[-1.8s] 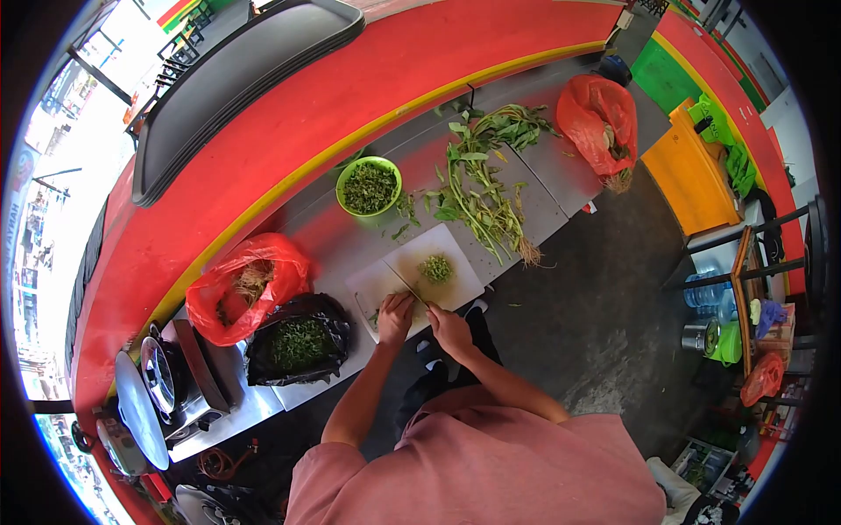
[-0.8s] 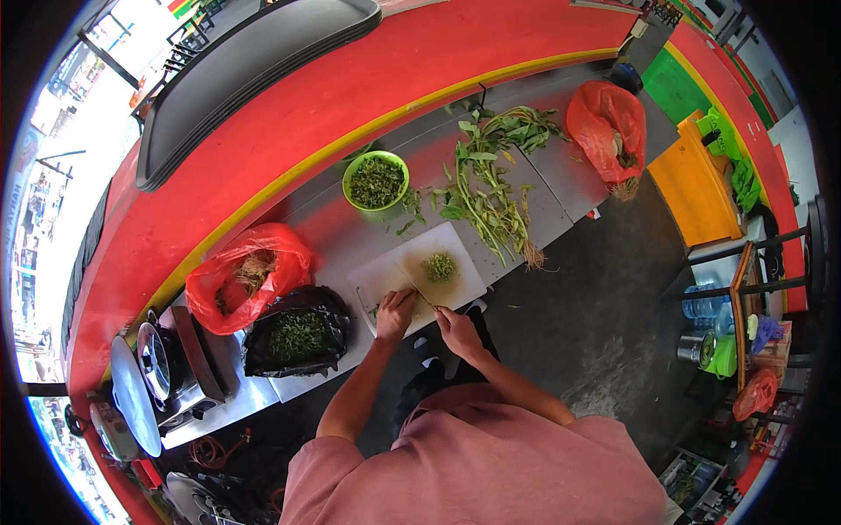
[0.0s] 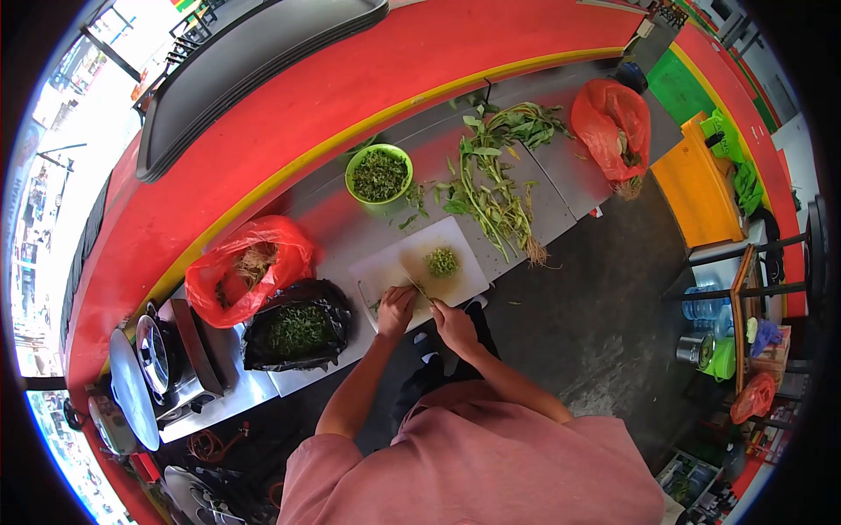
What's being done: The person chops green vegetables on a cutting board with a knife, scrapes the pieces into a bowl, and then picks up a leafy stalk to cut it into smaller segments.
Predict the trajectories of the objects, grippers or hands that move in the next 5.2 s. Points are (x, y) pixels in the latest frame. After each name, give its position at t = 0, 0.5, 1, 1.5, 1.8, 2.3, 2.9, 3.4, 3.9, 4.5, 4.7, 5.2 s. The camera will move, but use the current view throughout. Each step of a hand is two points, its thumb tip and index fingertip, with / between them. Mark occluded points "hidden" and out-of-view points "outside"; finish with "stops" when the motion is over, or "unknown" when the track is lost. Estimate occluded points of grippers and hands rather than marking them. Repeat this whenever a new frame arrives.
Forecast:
kitchen knife: (420, 290) (424, 277) (417, 285) (422, 297) (415, 286) (412, 286) (403, 278) (431, 266) (427, 294) (414, 279) stops
right hand: (433, 307)/(435, 299) (433, 289)/(435, 282) (437, 307)/(437, 299) (440, 313)/(439, 305) (428, 301)/(427, 293) (430, 305)/(428, 295) (424, 299)/(422, 288) (450, 291)/(450, 282) (443, 309)/(443, 301) (433, 297)/(431, 290) (437, 305)/(436, 297) (432, 299)/(432, 291)

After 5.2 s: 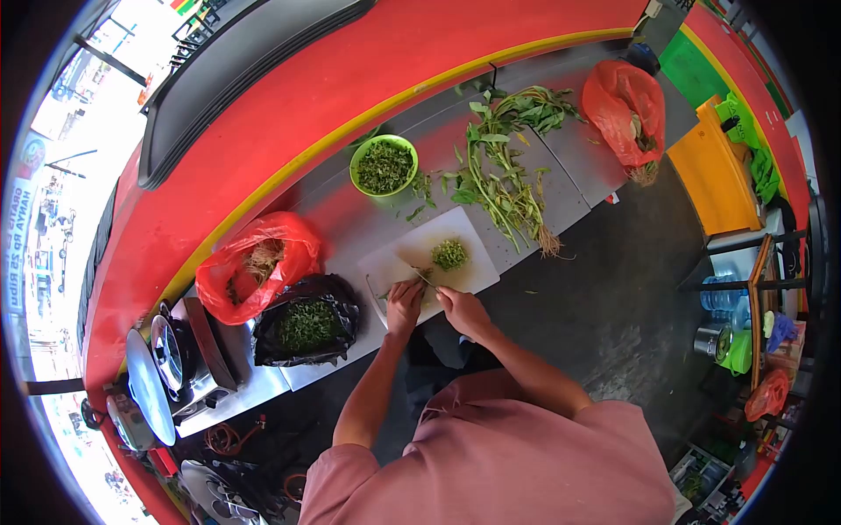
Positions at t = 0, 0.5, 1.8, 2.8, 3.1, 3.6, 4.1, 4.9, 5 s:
kitchen knife: (423, 278) (410, 271) (430, 287) (419, 277) (413, 275) (440, 267) (439, 281) (432, 286) (431, 286)
small bunch of green stems: (388, 295) (390, 295) (395, 293) (416, 281) stops

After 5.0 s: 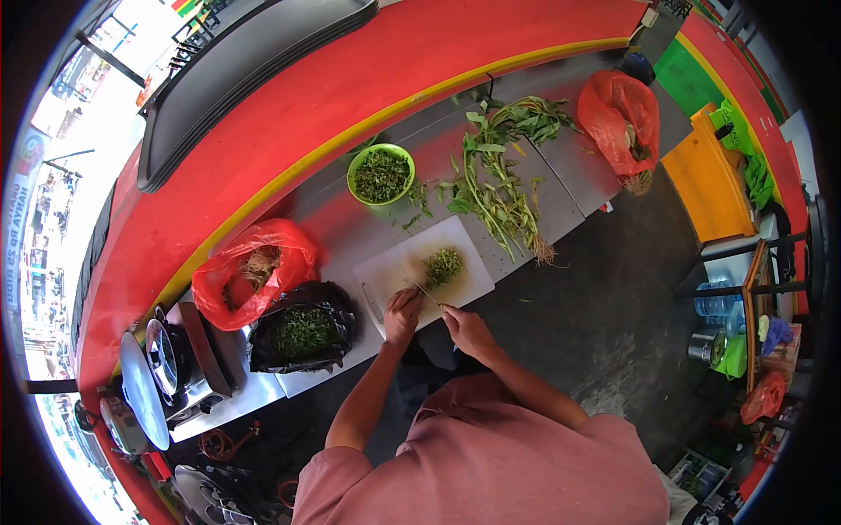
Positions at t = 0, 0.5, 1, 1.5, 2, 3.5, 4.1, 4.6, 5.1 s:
kitchen knife: (427, 294) (416, 284) (413, 283) (432, 275) (434, 300) (417, 287) (422, 291) (421, 288) (417, 285)
right hand: (445, 313)/(444, 303) (438, 306)/(435, 295) (440, 311)/(438, 299) (448, 294)/(445, 283) (451, 315)/(450, 306) (441, 313)/(441, 304) (440, 311)/(439, 303) (438, 306)/(437, 299) (433, 299)/(432, 291)

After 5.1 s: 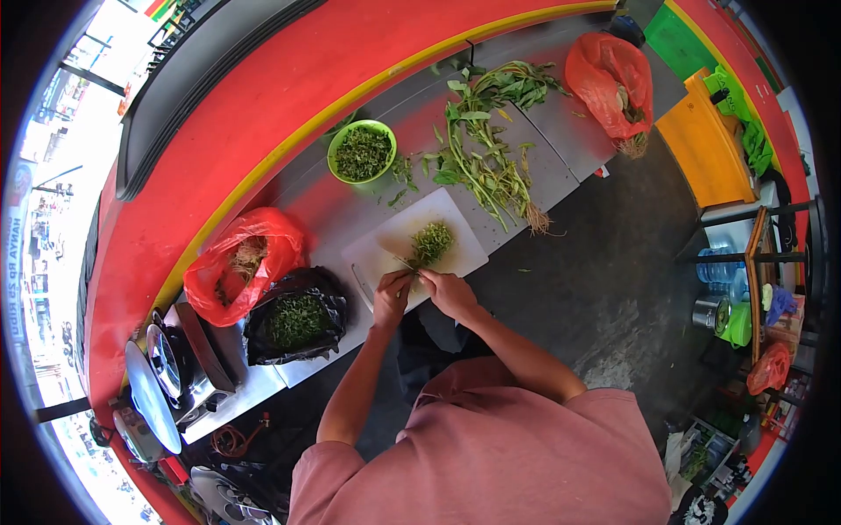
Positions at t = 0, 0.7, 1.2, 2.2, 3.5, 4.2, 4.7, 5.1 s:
kitchen knife: (406, 262) (415, 274) (402, 263) (425, 261) (402, 266) (399, 266) (419, 256) (415, 274)
right hand: (424, 277)/(422, 268) (434, 290)/(433, 284) (421, 278)/(419, 269) (436, 273)/(435, 264) (426, 290)/(425, 280) (424, 290)/(425, 280) (433, 270)/(433, 260) (432, 290)/(432, 282)

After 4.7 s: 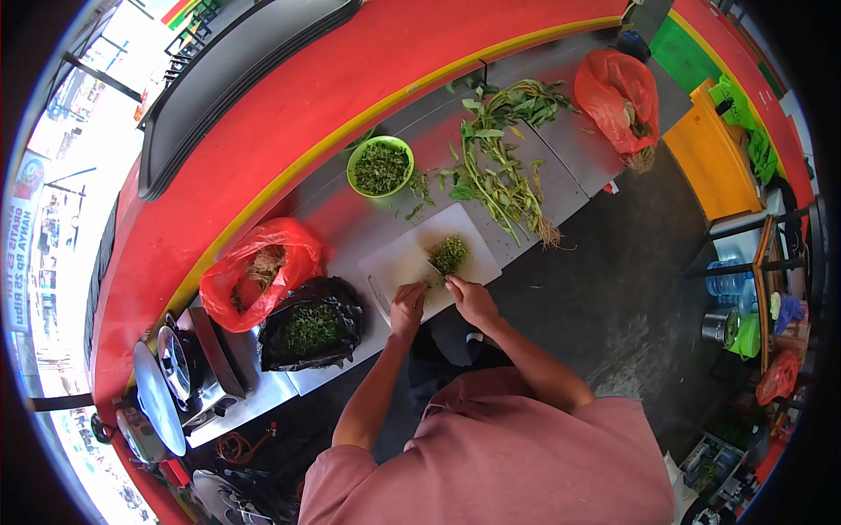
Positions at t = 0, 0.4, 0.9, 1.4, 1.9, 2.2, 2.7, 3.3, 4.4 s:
kitchen knife: (435, 268) (431, 285) (417, 275) stops
right hand: (448, 281)/(448, 273) (448, 301)/(447, 293) (436, 290)/(436, 283) (437, 298)/(439, 289) (438, 298)/(437, 289) (433, 293)/(431, 282) (430, 292)/(430, 284) (434, 293)/(433, 283) (439, 295)/(439, 286)

